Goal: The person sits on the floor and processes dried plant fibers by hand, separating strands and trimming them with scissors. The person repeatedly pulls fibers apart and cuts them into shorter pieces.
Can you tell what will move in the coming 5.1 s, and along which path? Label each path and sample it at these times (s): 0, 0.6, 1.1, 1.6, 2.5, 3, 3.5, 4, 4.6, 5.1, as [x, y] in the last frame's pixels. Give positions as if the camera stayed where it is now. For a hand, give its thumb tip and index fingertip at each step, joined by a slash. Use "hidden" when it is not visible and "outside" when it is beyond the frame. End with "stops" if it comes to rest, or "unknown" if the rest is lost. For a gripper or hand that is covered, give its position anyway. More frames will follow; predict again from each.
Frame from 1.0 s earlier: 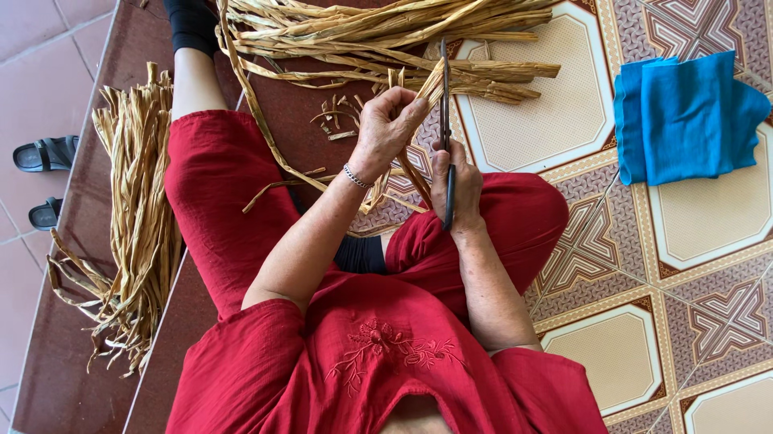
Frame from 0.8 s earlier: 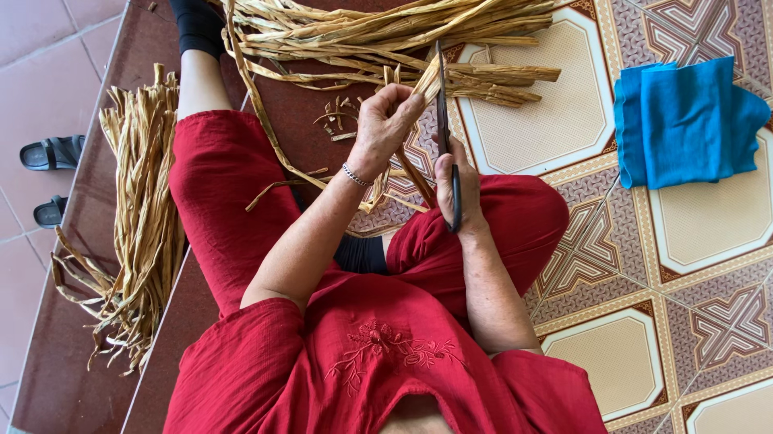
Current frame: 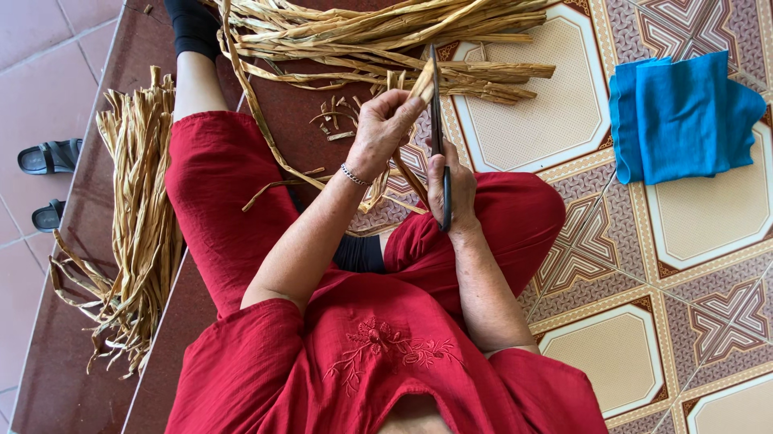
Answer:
black-handled scissors: [437, 139] [541, 137] [590, 149] [550, 120] [528, 113] [577, 129] [517, 112] [512, 112] [520, 108] [594, 120]
small bunch of dried fiber strands: [402, 118] [365, 109] [449, 96] [463, 94] [458, 95] [479, 81] [458, 88] [456, 92] [462, 89] [442, 95]
left hand: [420, 102]/[425, 103] [384, 73]/[384, 48] [493, 83]/[500, 82] [498, 72]/[491, 70] [487, 83]/[480, 87] [521, 71]/[522, 57] [493, 66]/[489, 68] [494, 75]/[491, 75] [499, 70]/[496, 76] [468, 76]/[470, 79]
right hand: [439, 156]/[432, 142] [578, 138]/[526, 119] [629, 157]/[584, 130] [555, 121]/[516, 121] [530, 121]/[492, 125] [604, 137]/[553, 120] [516, 117]/[489, 116] [512, 121]/[485, 125] [517, 120]/[487, 125] [605, 114]/[569, 119]

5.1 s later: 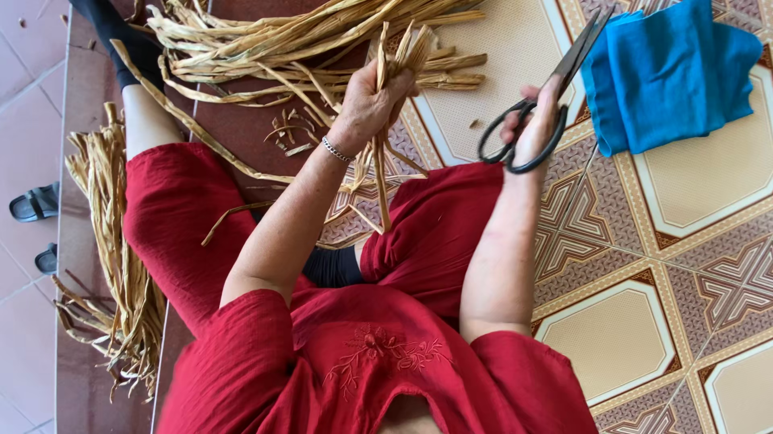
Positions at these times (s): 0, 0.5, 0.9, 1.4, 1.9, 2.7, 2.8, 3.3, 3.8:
black-handled scissors: [543, 99] [552, 95] [549, 94] [560, 69] [372, 130] [397, 128] [471, 90] [583, 98] [560, 120]
small bunch of dried fiber strands: [384, 96] [379, 104] [373, 99] [339, 109] [329, 114] [339, 124] [335, 120] [349, 97] [382, 105]
left hand: [406, 73]/[411, 75] [408, 82]/[412, 75] [398, 75]/[399, 69] [347, 71]/[358, 71] [335, 80]/[342, 81] [351, 86]/[358, 100] [347, 85]/[356, 94] [365, 61]/[380, 45] [405, 95]/[387, 66]
right hand: [557, 88]/[525, 96] [536, 109]/[570, 91] [528, 124]/[574, 98] [562, 79]/[560, 83] [395, 146]/[396, 115] [420, 136]/[405, 124] [488, 99]/[469, 94] [569, 126]/[589, 116] [408, 86]/[415, 77]

